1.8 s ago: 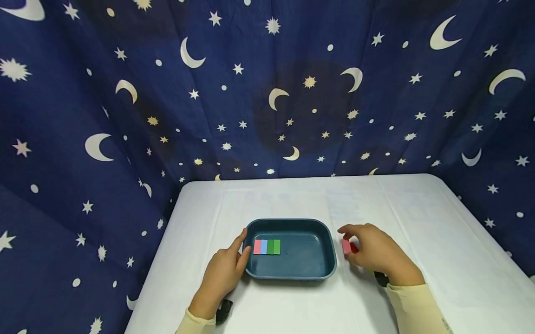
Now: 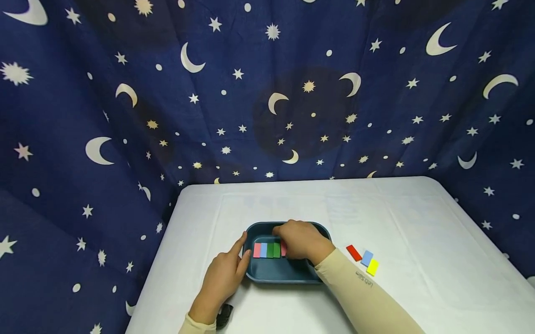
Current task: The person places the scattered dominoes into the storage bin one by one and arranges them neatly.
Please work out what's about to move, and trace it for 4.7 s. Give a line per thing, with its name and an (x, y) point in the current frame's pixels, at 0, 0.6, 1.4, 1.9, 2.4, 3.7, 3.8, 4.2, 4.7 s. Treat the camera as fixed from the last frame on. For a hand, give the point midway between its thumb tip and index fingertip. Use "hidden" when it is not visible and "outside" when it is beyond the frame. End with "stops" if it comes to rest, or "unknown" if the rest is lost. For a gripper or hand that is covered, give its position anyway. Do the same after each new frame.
right hand: (289, 247) (289, 250) (312, 244) (353, 237) (364, 245) (364, 252) stops

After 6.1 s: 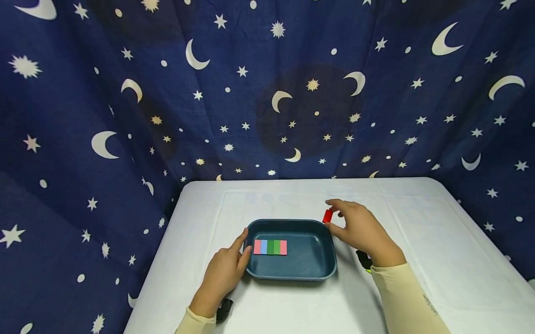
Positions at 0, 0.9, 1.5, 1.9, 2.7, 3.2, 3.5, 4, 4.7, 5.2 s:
red domino: (328, 216) (284, 233) (290, 246) stops
right hand: (335, 215) (290, 234) (296, 244) (296, 246) (294, 245) (308, 236) (337, 234) (368, 249) (371, 254) (373, 255)

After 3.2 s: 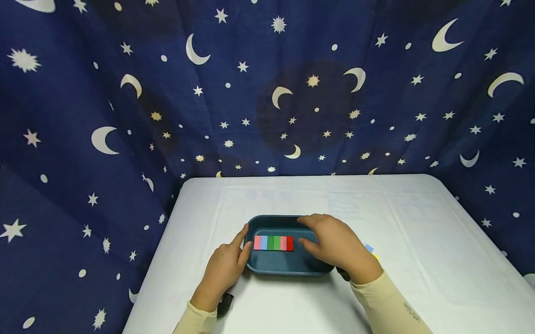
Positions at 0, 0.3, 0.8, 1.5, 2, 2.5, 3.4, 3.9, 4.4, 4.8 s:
right hand: (308, 232) (337, 230) (367, 245) (370, 250) (373, 251) (374, 251) (375, 250) (374, 249) stops

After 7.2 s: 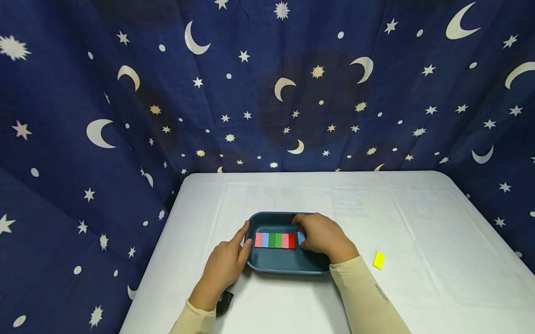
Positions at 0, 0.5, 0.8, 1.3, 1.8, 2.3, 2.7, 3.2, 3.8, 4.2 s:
right hand: (307, 235) (306, 237) (306, 238) (305, 239) (307, 230) (340, 232) (365, 241) (382, 257) (386, 260) (388, 260)

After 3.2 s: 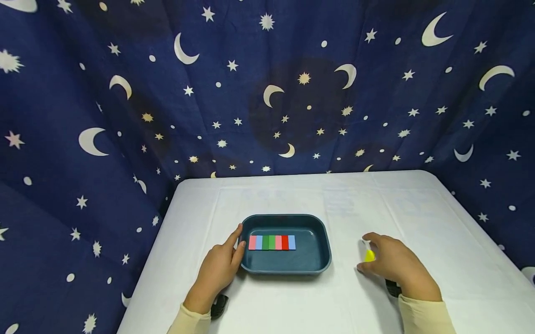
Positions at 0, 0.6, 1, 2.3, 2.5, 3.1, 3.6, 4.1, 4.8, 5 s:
yellow domino: (369, 256) (369, 256) (370, 257) (366, 255) (365, 254) (344, 231) (311, 215) (292, 224) (298, 241) (297, 241)
right hand: (371, 254) (375, 257) (376, 257) (372, 254) (370, 253) (351, 229) (317, 217) (299, 225) (304, 237) (302, 238)

